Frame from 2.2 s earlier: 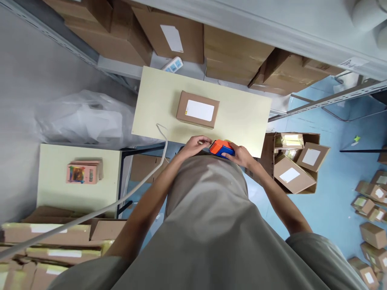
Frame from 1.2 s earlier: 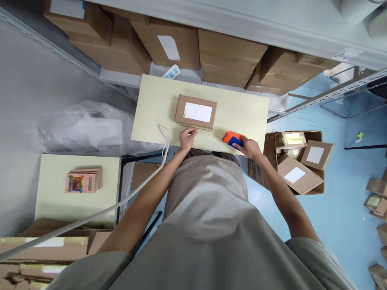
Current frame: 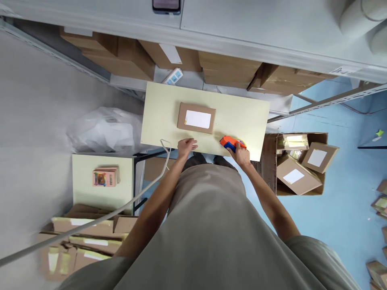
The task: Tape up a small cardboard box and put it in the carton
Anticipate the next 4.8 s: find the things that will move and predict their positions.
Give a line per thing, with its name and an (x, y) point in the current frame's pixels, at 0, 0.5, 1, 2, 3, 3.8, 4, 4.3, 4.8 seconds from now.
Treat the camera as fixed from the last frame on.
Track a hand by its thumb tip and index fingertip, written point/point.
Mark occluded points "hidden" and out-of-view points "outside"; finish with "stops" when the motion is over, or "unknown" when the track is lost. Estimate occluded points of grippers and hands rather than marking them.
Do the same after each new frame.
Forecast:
small cardboard box with white label: (197, 118) (196, 119) (196, 118) (197, 116) (200, 119) (192, 126) (188, 124) stops
orange and blue tape dispenser: (232, 144) (234, 141) (221, 140) (223, 143) (243, 148) (214, 138) (209, 141) (229, 141) (217, 136)
left hand: (196, 135)/(195, 139) (204, 120)/(206, 128) unknown
right hand: (228, 148)/(236, 143) (230, 145)/(236, 141) (217, 147)/(220, 140) (221, 150)/(223, 145) (236, 154)/(238, 149) (212, 142)/(210, 138) (205, 147)/(206, 144) (226, 146)/(229, 142) (215, 141)/(217, 135)

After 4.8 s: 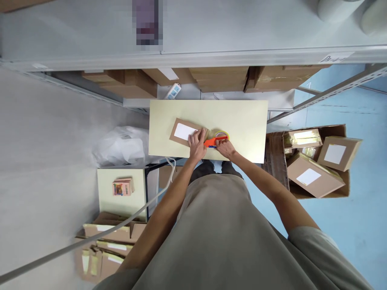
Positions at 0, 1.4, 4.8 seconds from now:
small cardboard box with white label: (188, 133) (190, 131) (217, 134)
orange and blue tape dispenser: (216, 141) hidden (217, 9)
left hand: (205, 146)/(204, 129) (201, 145)/(204, 132) (210, 145)/(205, 139)

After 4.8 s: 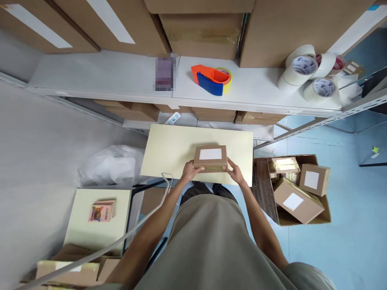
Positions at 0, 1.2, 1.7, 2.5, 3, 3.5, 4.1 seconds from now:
small cardboard box with white label: (210, 158) (247, 207) (289, 197) (296, 179) (296, 179) (296, 179) hidden
left hand: (203, 168)/(199, 163) (238, 226)/(237, 229) (288, 211)/(286, 211) (291, 219)/(291, 215) (234, 214)/(235, 206) (159, 235)/(161, 226) (102, 232)/(104, 229)
right hand: (224, 168)/(225, 160) (277, 233)/(271, 226) (330, 229)/(320, 221) (311, 213)/(304, 208) (250, 217)/(244, 208) (164, 232)/(166, 222) (117, 209)/(121, 207)

